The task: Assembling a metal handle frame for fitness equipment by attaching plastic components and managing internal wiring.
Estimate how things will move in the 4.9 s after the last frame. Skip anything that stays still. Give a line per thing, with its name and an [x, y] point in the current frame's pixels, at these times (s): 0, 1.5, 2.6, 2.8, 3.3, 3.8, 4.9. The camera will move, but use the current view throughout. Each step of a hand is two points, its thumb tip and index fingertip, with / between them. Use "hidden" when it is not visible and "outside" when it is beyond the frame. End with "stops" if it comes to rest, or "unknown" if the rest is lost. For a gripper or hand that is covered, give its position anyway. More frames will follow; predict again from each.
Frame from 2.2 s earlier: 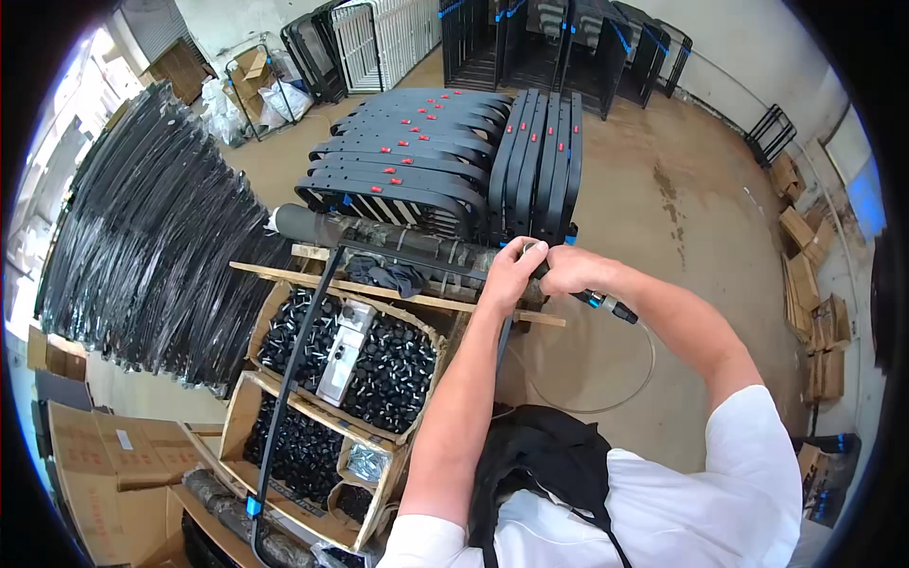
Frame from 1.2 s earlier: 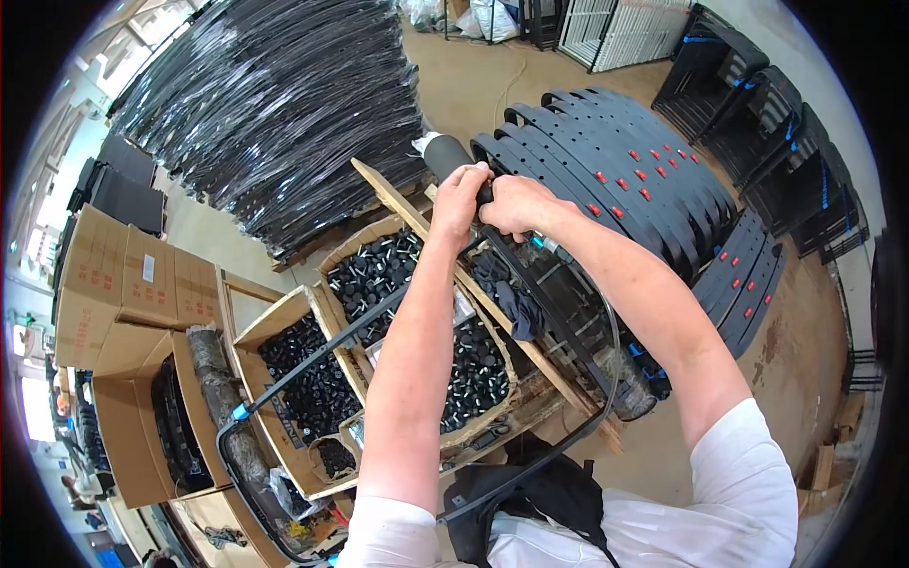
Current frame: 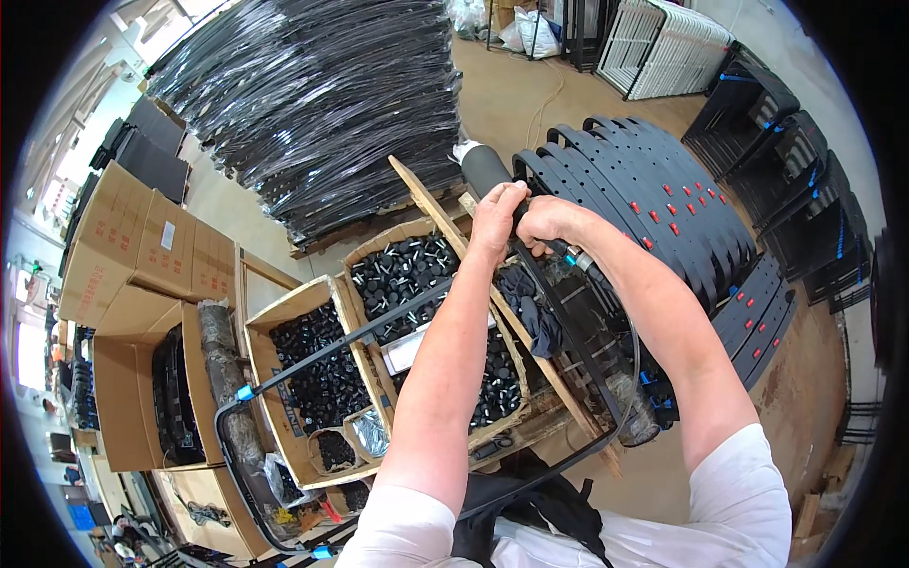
black pneumatic drill: [525, 220] [325, 318] [328, 314] [324, 322] [432, 509] [442, 551] [451, 545]
left hand: [521, 184]/[528, 192] [306, 292]/[318, 292] [307, 288]/[322, 288] [305, 289]/[317, 291] [417, 488]/[424, 487] [427, 535]/[432, 532] [441, 537]/[444, 533]
right hand: [529, 241]/[531, 244] [327, 337]/[351, 339] [342, 337]/[350, 334] [334, 342]/[347, 334] [445, 526]/[470, 514] [454, 566]/[472, 553] [460, 560]/[472, 542]

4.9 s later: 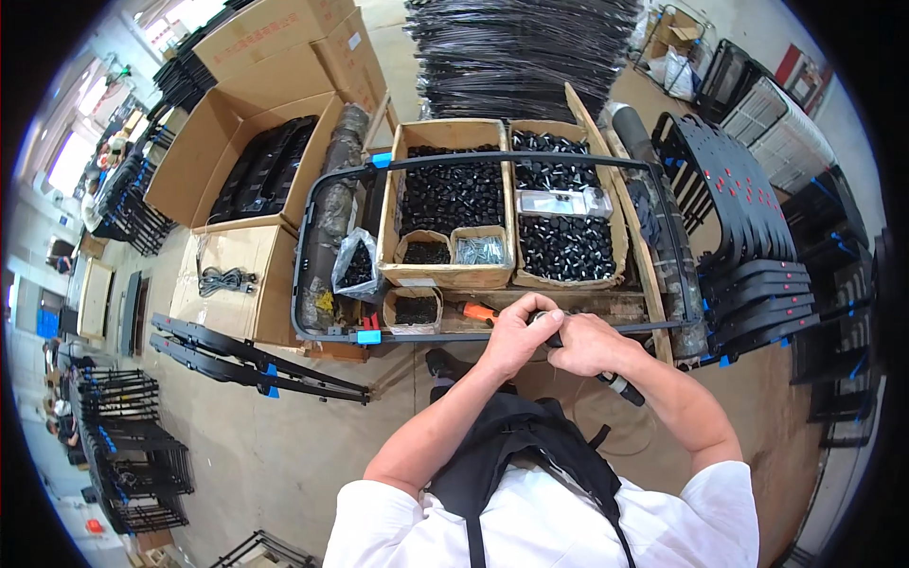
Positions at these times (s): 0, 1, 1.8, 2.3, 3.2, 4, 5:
black pneumatic drill: [554, 335] [422, 269] [387, 233] [388, 230] [389, 219] [386, 225] [400, 231]
left hand: [555, 314]/[556, 314] [412, 245]/[425, 268] [386, 219]/[385, 235] [388, 215]/[384, 231] [391, 207]/[383, 223] [391, 212]/[380, 228] [401, 217]/[392, 229]
right hand: [557, 356]/[567, 348] [438, 292]/[426, 248] [397, 255]/[392, 219] [395, 253]/[396, 214] [393, 241]/[398, 205] [393, 247]/[390, 224] [407, 252]/[410, 220]

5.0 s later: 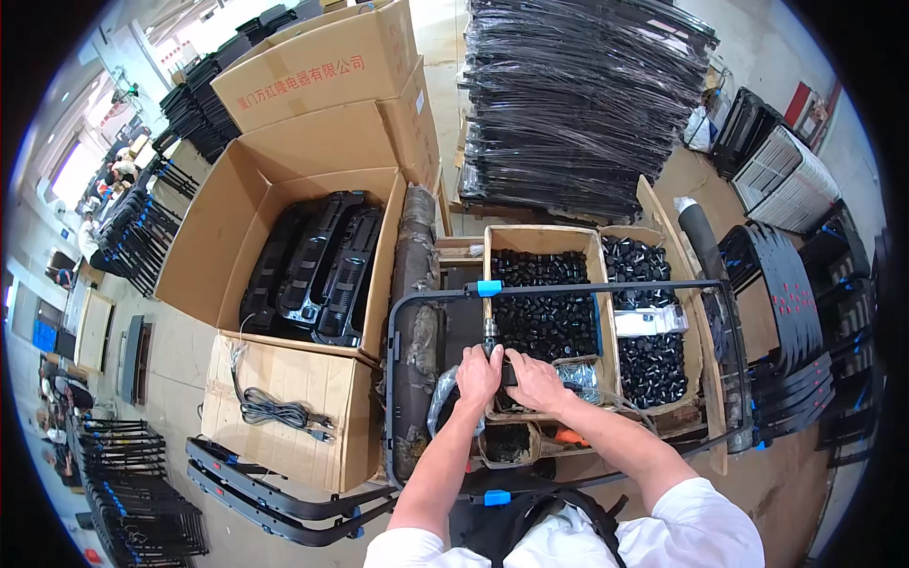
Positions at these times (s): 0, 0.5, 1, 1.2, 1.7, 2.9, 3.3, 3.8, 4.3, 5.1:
black pneumatic drill: [498, 364] [500, 358] [502, 353] [502, 350] [502, 350] [500, 378] [518, 487] [491, 541] [483, 533] [482, 524]
left hand: [500, 348]/[484, 356] [502, 342]/[485, 351] [505, 338]/[485, 343] [505, 335]/[485, 341] [507, 333]/[484, 338] [508, 364]/[486, 366] [523, 474]/[510, 473] [492, 527]/[489, 531] [485, 518]/[479, 522] [486, 507]/[475, 510]
right hand: [509, 389]/[513, 354] [511, 384]/[515, 347] [511, 379]/[516, 337] [511, 376]/[517, 334] [512, 376]/[510, 347] [514, 410]/[512, 379] [535, 513]/[533, 487] [511, 558]/[504, 533] [494, 555]/[497, 522] [493, 551]/[497, 513]

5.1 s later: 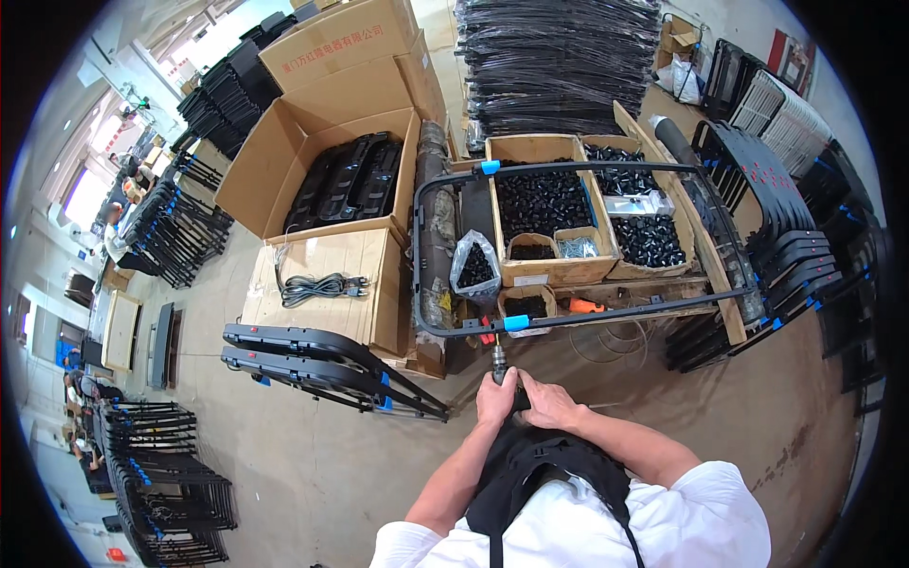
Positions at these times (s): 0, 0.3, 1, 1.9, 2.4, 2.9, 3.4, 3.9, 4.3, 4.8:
black pneumatic drill: [510, 389] [511, 387] [511, 396] [531, 391] [527, 387] [529, 389] [530, 396] [637, 350] [691, 297] [700, 280]
left hand: [512, 369]/[502, 381] [511, 367]/[501, 379] [512, 378]/[503, 388] [526, 373]/[514, 384] [524, 367]/[512, 376] [529, 371]/[516, 379] [526, 385]/[522, 394] [587, 364]/[582, 365] [636, 270]/[631, 271] [634, 265]/[626, 255]
right hand: [523, 416]/[523, 371] [523, 413]/[522, 388] [522, 422]/[523, 400] [535, 419]/[540, 382] [536, 414]/[538, 374] [537, 415]/[533, 388] [537, 427]/[534, 399] [627, 383]/[635, 361] [679, 331]/[689, 315] [686, 338]/[686, 329]

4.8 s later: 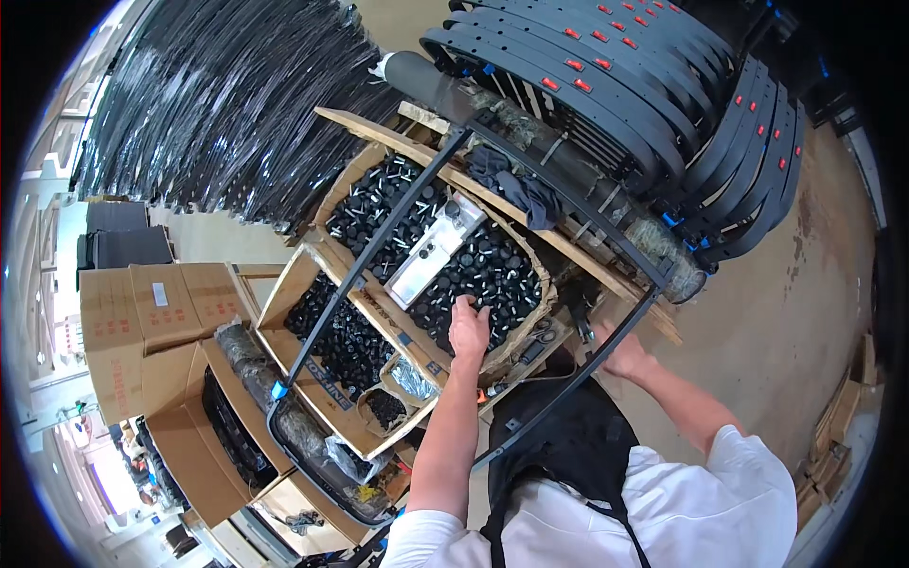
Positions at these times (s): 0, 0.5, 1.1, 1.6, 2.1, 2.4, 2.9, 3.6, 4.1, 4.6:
black metal handle frame with blue clips: [358, 267] [358, 267] [358, 267] [358, 267] [367, 253] [369, 251] [377, 247] [377, 253] [376, 257] [370, 260]
black round-headed screw foot: [473, 304] [460, 301] [452, 129] [454, 127] [446, 128] [458, 127] [458, 128] [455, 127] [455, 129] [449, 132]
black round-headed screw foot: hidden [500, 269] [539, 319] [592, 320] [642, 299] [669, 281] [666, 296] [663, 284] [665, 291] [663, 295]
left hand: [486, 309]/[471, 302] [473, 299]/[460, 292] [449, 134]/[444, 124] [453, 137]/[454, 119] [450, 134]/[453, 119] [446, 131]/[458, 121] [452, 130]/[458, 119] [465, 130]/[465, 119] stops
right hand: [599, 354]/[596, 334] [503, 293]/[504, 285] [533, 334]/[527, 316] [593, 333]/[588, 315] [641, 310]/[640, 293] [668, 296]/[670, 278] [667, 313]/[667, 294] [661, 289]/[671, 285] [665, 304]/[683, 291] [679, 318]/[684, 309]

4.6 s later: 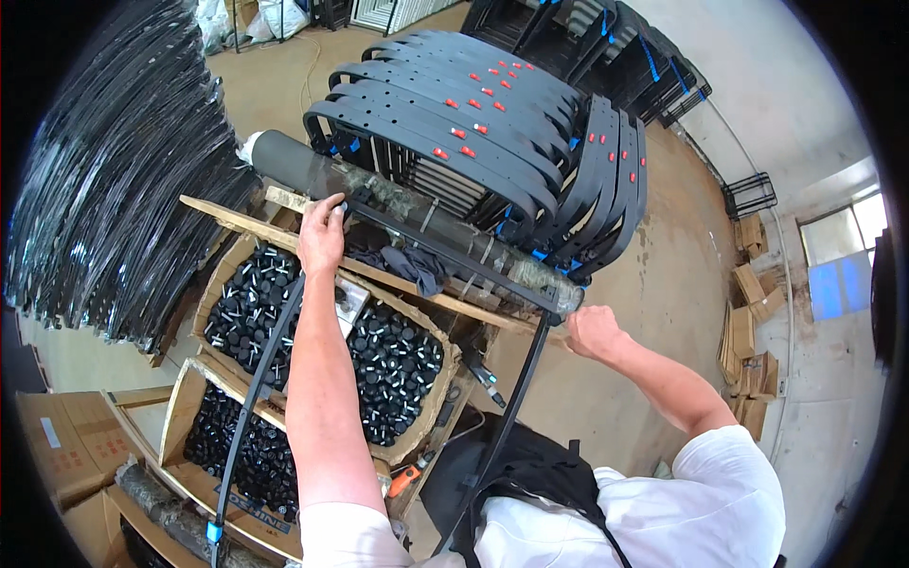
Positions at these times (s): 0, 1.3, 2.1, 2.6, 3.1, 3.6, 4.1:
black metal handle frame with blue clips: [266, 362] [268, 364] [270, 343] [274, 355] [271, 366] [250, 398] [262, 389]
left hand: [345, 207]/[344, 195] [362, 208]/[315, 185] [296, 210]/[266, 208] [294, 218]/[265, 221] [293, 218]/[273, 232] [339, 217]/[327, 191] [269, 300]/[264, 285]
right hand: [576, 331]/[578, 322] [554, 320]/[572, 320] [546, 322]/[563, 321] [544, 320]/[560, 317] [546, 319]/[562, 314] [496, 288]/[501, 272] [355, 208]/[359, 195]

